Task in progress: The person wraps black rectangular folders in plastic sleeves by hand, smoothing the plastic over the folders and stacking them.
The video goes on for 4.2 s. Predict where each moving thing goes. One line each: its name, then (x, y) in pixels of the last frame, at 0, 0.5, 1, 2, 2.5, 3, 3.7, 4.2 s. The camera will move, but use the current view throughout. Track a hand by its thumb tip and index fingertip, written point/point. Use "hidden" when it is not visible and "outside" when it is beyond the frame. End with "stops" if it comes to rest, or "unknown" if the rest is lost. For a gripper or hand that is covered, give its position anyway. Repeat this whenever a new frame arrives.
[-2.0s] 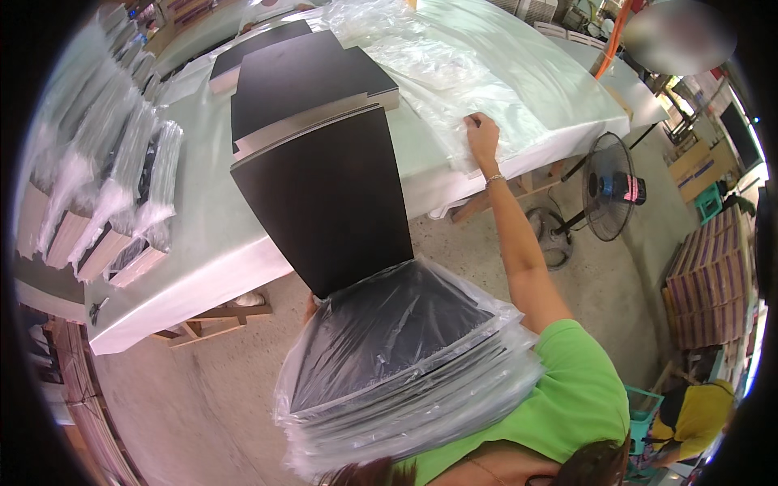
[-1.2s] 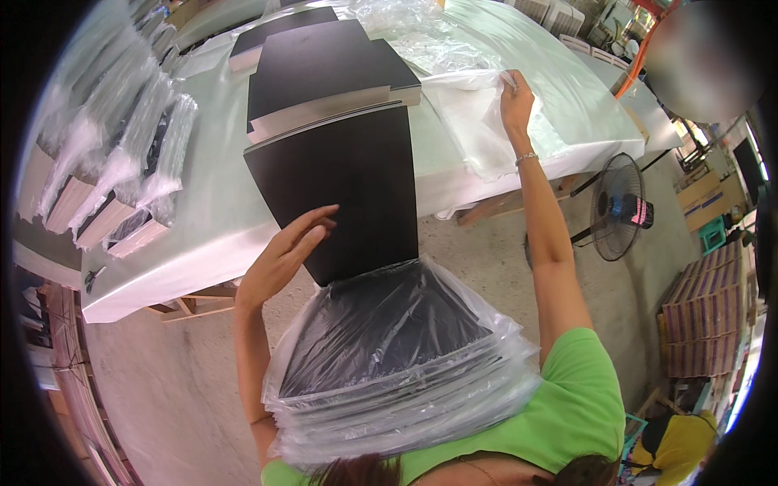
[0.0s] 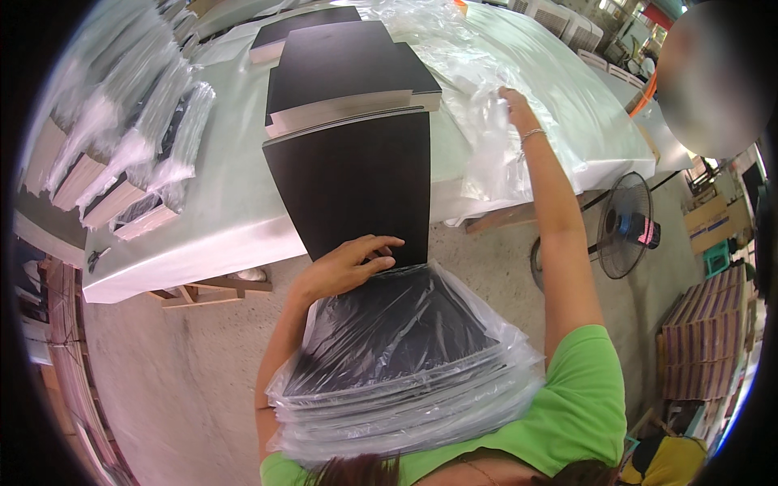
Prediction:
bunch of clear plastic sleeves: (492, 143) (489, 145) (480, 142) (544, 267) (523, 247) (467, 205) (419, 233) (407, 237)
left hand: (394, 261)/(401, 243) (426, 241)/(438, 226) (480, 125)/(478, 110) (458, 108)/(446, 100) (514, 137)/(504, 123) (445, 155)/(441, 162) (397, 246)/(399, 250) (389, 229)/(390, 233)
right hand: (497, 86)/(495, 87) (491, 79)/(489, 81) (467, 92)/(463, 95) (598, 260)/(592, 258) (546, 212)/(543, 213) (533, 175)/(526, 175) (469, 110)/(475, 113) (465, 101)/(467, 101)

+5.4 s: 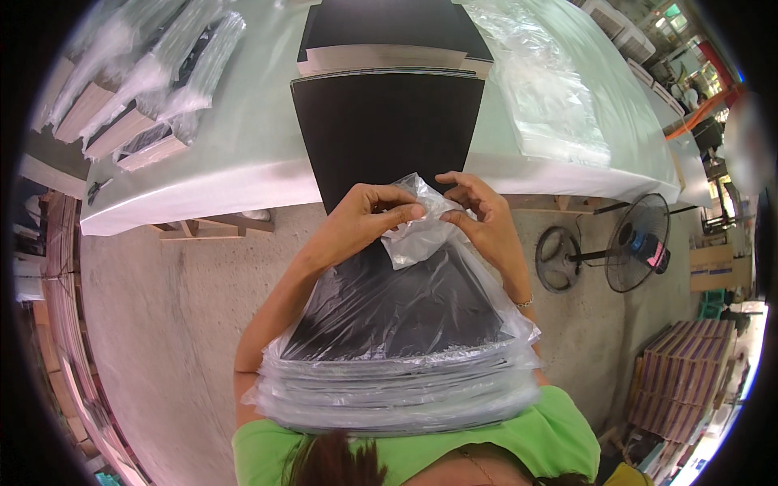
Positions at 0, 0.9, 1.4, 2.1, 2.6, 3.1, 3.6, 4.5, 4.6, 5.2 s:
bunch of clear plastic sleeves: (419, 221) (423, 208) (553, 233) (457, 226) hidden hidden hidden (483, 196) (483, 196) (488, 245)
clear plastic sleeve: hidden hidden (414, 223) (408, 228) (413, 222) (369, 209) (377, 214) (396, 104) (396, 107) (392, 185)
black and white folder: (389, 136) (389, 136) (389, 136) (389, 136) (389, 136) (389, 136) (389, 136) (392, 160) (393, 160) (392, 193)
left hand: (421, 211)/(421, 214) (393, 189)/(398, 196) (364, 195)/(370, 202) (367, 192)/(370, 205) (367, 158)/(383, 168) (269, 160)/(300, 142) (258, 193)/(302, 173) (280, 128)/(308, 78) (278, 130)/(307, 80) (291, 199)/(313, 187)
right hand: (446, 216)/(443, 180) (468, 196)/(469, 179) (627, 225)/(618, 218) (444, 208)/(445, 198) (467, 257)/(454, 247) (478, 211)/(457, 207) (506, 227)/(481, 215) (511, 121)/(500, 81) (513, 121)/(501, 82) (505, 193)/(497, 196)

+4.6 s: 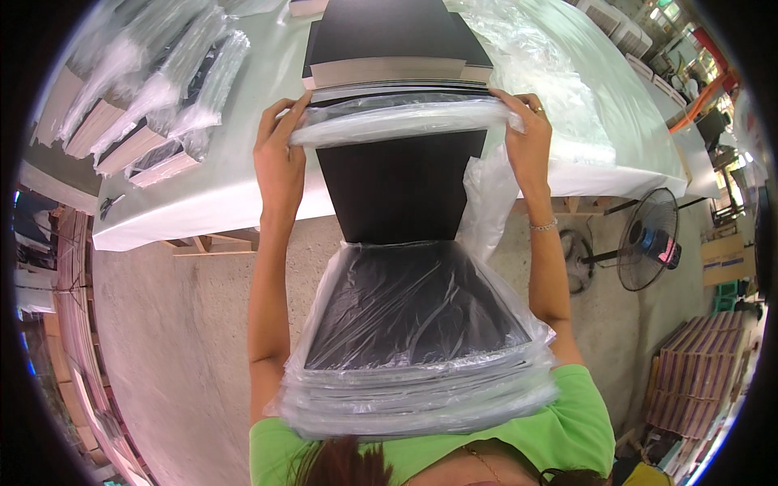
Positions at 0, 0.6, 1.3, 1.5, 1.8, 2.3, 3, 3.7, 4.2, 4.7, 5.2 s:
bunch of clear plastic sleeves: (489, 200) (497, 250) (487, 220) (480, 196) (475, 197) (466, 210) (459, 207) (544, 231) (467, 239) (507, 236) hidden
clear plastic sleeve: (399, 118) (401, 195) (418, 308) stops
clear plastic sleeve: hidden hidden hidden hidden hidden hidden hidden (430, 200) (410, 231) (437, 212) (444, 227)
black and white folder: (399, 170) (401, 203) (417, 307) stops
left hand: (287, 146)/(312, 96) (303, 212)/(324, 200) (408, 207)/(410, 206) (476, 216)/(464, 205) (460, 224)/(448, 215) (459, 208)/(455, 209) (431, 186)/(435, 193) (364, 173)/(367, 184) (442, 223)/(435, 220) (344, 148)/(335, 139) (387, 161)/(403, 169)
right hand: (513, 125)/(499, 87) (512, 197)/(504, 200) (563, 155)/(499, 137) (560, 167)/(468, 128) (569, 166)/(486, 123) (542, 196)/(467, 142) (475, 180)/(473, 167) (615, 177)/(609, 178) (460, 223)/(447, 208) (516, 168)/(514, 162) (542, 207)/(527, 199)

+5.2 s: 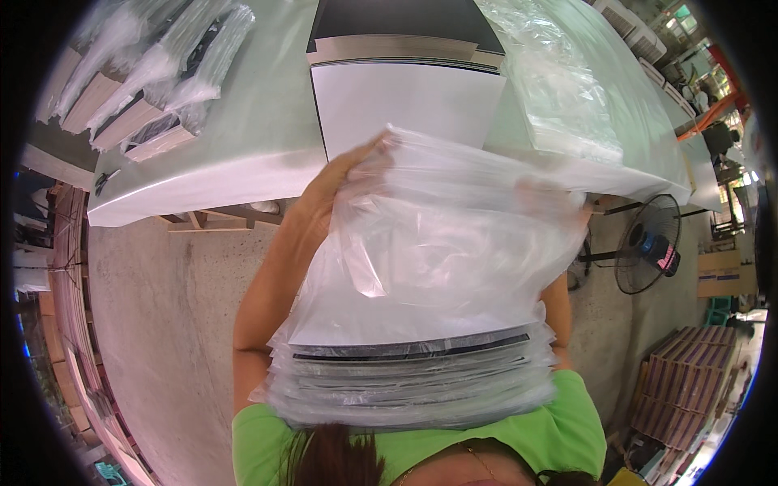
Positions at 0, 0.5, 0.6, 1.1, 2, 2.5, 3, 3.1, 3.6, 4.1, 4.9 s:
bunch of clear plastic sleeves: hidden hidden hidden (469, 252) (469, 261) (456, 181) (462, 189) (457, 195) (496, 247) (549, 194) (500, 195)
clear plastic sleeve: (444, 213) (418, 184) (453, 220) (397, 185) (411, 191) (416, 90) (409, 94) (410, 101) (396, 284) (427, 301) (427, 301)
black and white folder: (405, 107) (405, 107) (405, 107) (405, 107) (405, 107) (407, 142) (406, 146) (407, 150) (396, 280) (428, 298) (428, 298)
left hand: (386, 138)/(403, 149) (303, 148)/(344, 138) (341, 176)/(378, 190) (274, 163)/(313, 158) (291, 164)/(315, 153) (298, 104)/(316, 65) (280, 116)/(290, 81) (282, 128)/(302, 100) (334, 235)/(339, 230) (442, 172)/(445, 166) (504, 177)/(494, 169)
right hand: (549, 198)/(534, 188) (534, 185)/(502, 180) (569, 175)/(536, 158) (502, 189)/(484, 179) (538, 198)/(498, 173) (519, 109)/(524, 81) (527, 101)/(516, 80) (525, 115)/(508, 96) (488, 222)/(482, 221) (659, 169)/(603, 114) (587, 207)/(515, 122)

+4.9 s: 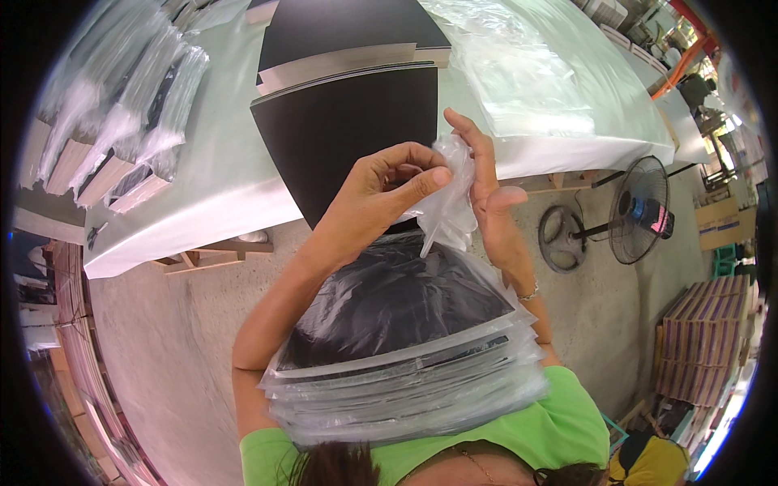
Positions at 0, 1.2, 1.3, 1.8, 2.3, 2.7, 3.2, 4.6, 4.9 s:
bunch of clear plastic sleeves: (447, 194) (443, 204) (451, 204) (544, 243) (447, 247) (440, 247) (448, 233) (443, 256) (447, 263)
clear plastic sleeve: hidden hidden hidden (393, 222) (410, 255) (401, 254) (395, 221) (409, 220) (433, 220)
left hand: (446, 176)/(442, 169) (407, 170)/(420, 178) (387, 163)/(402, 169) (374, 178)/(377, 182) (433, 230)/(418, 219) (411, 218)/(405, 216) (352, 163)/(357, 180) (379, 183)/(387, 182) (350, 214)/(373, 205)
right hand: (536, 191)/(456, 116) (503, 168)/(487, 160) (522, 175)/(510, 171) (609, 218)/(605, 207) (433, 228)/(427, 204) (426, 211)/(415, 204) (453, 188)/(453, 180) (429, 209)/(426, 213) (537, 184)/(507, 181)

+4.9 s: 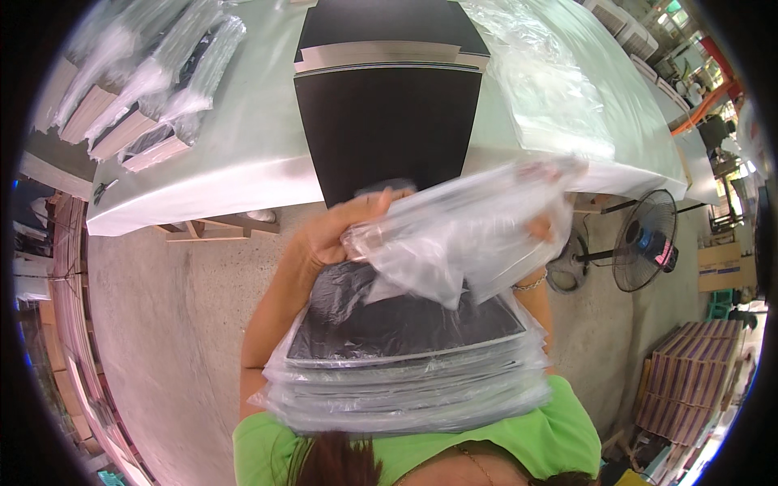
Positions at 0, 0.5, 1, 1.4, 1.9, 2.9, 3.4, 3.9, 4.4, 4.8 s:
bunch of clear plastic sleeves: (468, 261) (450, 265) (434, 264) (441, 207) (447, 197) (495, 245) (541, 196) (473, 187) (464, 197) (452, 224)
clear plastic sleeve: (456, 219) (439, 213) (405, 179) (398, 113) (389, 119) (403, 287) stops
black and white folder: (389, 136) (389, 136) (389, 136) (389, 136) (383, 166) (403, 287) stops
left hand: (378, 201)/(400, 196) (335, 231)/(370, 219) (270, 182)/(301, 154) (295, 123)/(301, 89) (270, 144)/(285, 93) (326, 235)/(330, 235) (396, 162)/(400, 153) (455, 166)/(457, 179) (452, 177)/(452, 188) (460, 195)/(451, 192)
right hand: (563, 196)/(535, 190) (559, 196)/(520, 179) (550, 187)/(511, 175) (498, 117)/(505, 111) (508, 109)/(502, 81) (469, 232)/(462, 232) (640, 154)/(572, 98) (530, 185)/(481, 103) (516, 191)/(468, 118) (458, 200)/(445, 173)

